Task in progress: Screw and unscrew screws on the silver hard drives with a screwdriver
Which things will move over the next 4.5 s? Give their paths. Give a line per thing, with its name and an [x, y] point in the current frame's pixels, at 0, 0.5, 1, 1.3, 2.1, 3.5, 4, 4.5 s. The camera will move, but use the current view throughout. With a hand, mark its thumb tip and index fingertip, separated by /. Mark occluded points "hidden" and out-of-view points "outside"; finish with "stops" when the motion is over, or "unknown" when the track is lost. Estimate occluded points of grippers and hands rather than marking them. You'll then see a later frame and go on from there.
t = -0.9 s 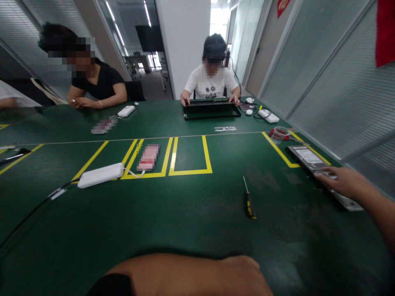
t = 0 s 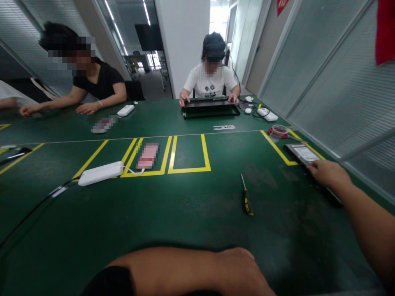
left hand: outside outside outside [261, 291]/[253, 278] [256, 268]/[248, 259] stops
right hand: [308, 167]/[311, 170] [308, 167]/[312, 170] [307, 166]/[312, 170] [308, 166]/[311, 170] [311, 169]/[310, 170] [308, 168]/[311, 172] [309, 168]/[312, 171] [307, 180]/[309, 182]

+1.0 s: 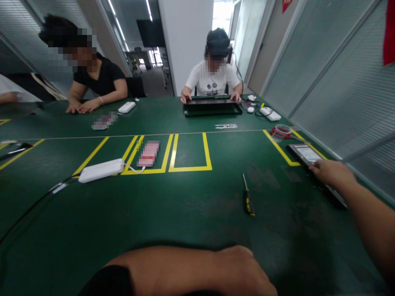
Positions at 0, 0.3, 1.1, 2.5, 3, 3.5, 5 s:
left hand: outside [261, 292]/[254, 279] [257, 269]/[249, 260] stops
right hand: [310, 167]/[315, 171] [311, 167]/[314, 171] [315, 170]/[313, 171] [310, 169]/[314, 173] [312, 169]/[315, 172] [310, 181]/[311, 183] unknown

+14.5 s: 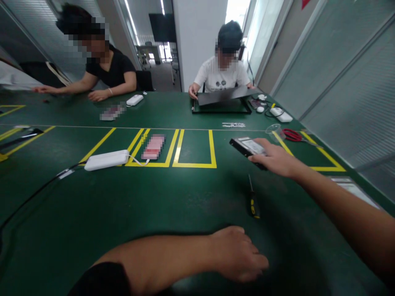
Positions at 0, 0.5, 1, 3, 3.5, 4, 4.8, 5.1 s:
silver hard drive: hidden [213, 186] [214, 197] [218, 202] [219, 202] [219, 202] [214, 203] [213, 204]
clear plastic container: hidden [263, 137] [333, 164] stops
left hand: [257, 276]/[254, 264] outside/[258, 294] outside [218, 239]/[225, 214] [218, 238]/[225, 214] [218, 238]/[225, 215] [205, 237]/[216, 221] [201, 237]/[213, 222]

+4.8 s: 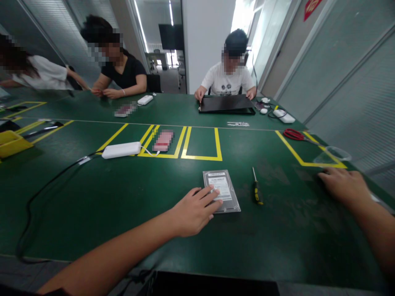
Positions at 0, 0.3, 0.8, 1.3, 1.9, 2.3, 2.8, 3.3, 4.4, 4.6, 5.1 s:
left hand: [213, 217]/[223, 204] [208, 216]/[220, 204] [210, 210]/[217, 199] [211, 195]/[213, 190] [222, 192]/[220, 191] [219, 192]/[220, 190] [208, 179]/[209, 180] [204, 173]/[206, 175] [204, 175]/[204, 178] [202, 176]/[202, 179] [200, 177]/[200, 180]
right hand: [324, 177]/[320, 179] [323, 175]/[320, 176] [252, 168]/[255, 171] [214, 187]/[216, 191] [221, 187]/[223, 192] [223, 188]/[222, 193] [224, 195]/[219, 194] [223, 194]/[218, 192] [219, 198]/[215, 195] stops

